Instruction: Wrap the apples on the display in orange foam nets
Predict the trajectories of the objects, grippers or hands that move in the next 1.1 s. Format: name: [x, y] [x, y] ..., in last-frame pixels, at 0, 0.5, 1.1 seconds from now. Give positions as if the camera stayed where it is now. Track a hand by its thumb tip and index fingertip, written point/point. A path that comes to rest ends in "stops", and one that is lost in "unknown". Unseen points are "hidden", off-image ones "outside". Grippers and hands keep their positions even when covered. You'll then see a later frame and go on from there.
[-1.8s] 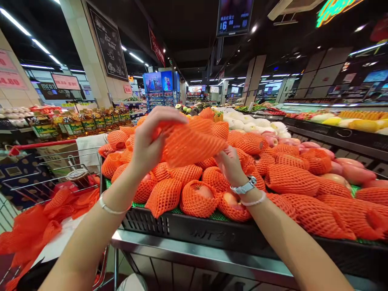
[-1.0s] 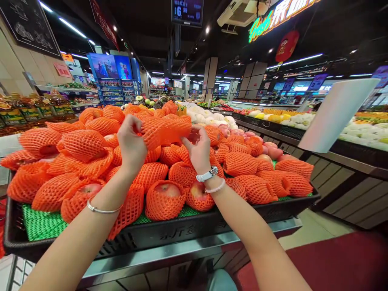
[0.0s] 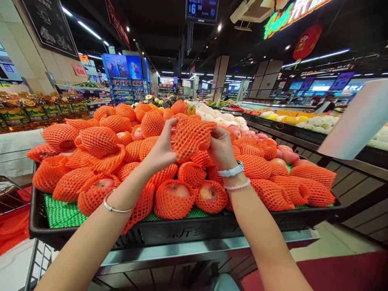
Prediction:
orange foam net: [191, 137] [190, 131] [182, 139]
left hand: [193, 156]/[183, 123] [188, 137]/[182, 133] [186, 145]/[191, 138]
right hand: [200, 128]/[195, 128] [192, 134]/[195, 128] [184, 152]/[181, 130]

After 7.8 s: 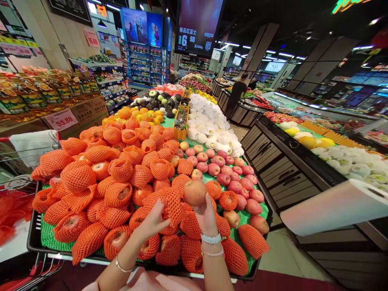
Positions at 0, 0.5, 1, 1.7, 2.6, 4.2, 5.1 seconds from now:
orange foam net: [171, 205] [180, 223] [184, 223] [187, 232] [147, 224] [156, 232] [148, 220]
red-yellow apple: [195, 192] [190, 219] [194, 222] [187, 238] [147, 227] [156, 232] [148, 221]
left hand: [169, 218]/[171, 210] [176, 236]/[180, 212] [184, 234]/[184, 220] [188, 242]/[181, 240] [147, 232]/[141, 221] [154, 235]/[150, 219] [143, 244]/[137, 201]
right hand: [207, 193]/[198, 183] [190, 215]/[187, 207] [195, 235]/[196, 208] [202, 241]/[197, 231] [160, 220]/[164, 212] unknown

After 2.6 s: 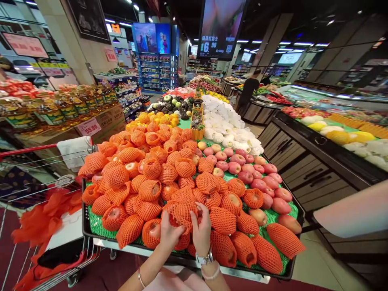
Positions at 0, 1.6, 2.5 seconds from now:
orange foam net: [181, 215] [190, 222] [182, 211]
red-yellow apple: [181, 217] [190, 222] [182, 212]
left hand: [180, 223]/[174, 213] [190, 224]/[182, 210] [182, 230]/[172, 193]

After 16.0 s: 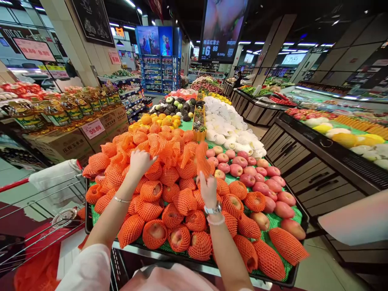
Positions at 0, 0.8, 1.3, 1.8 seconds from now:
orange foam net: [202, 162] [195, 216] [195, 217] [205, 221]
left hand: [158, 155]/[150, 164] [187, 213]/[187, 206] [191, 207]/[184, 200] [193, 213]/[190, 214]
right hand: [202, 170]/[196, 182] [199, 224]/[197, 223] [205, 224]/[202, 211] [207, 232]/[212, 210]

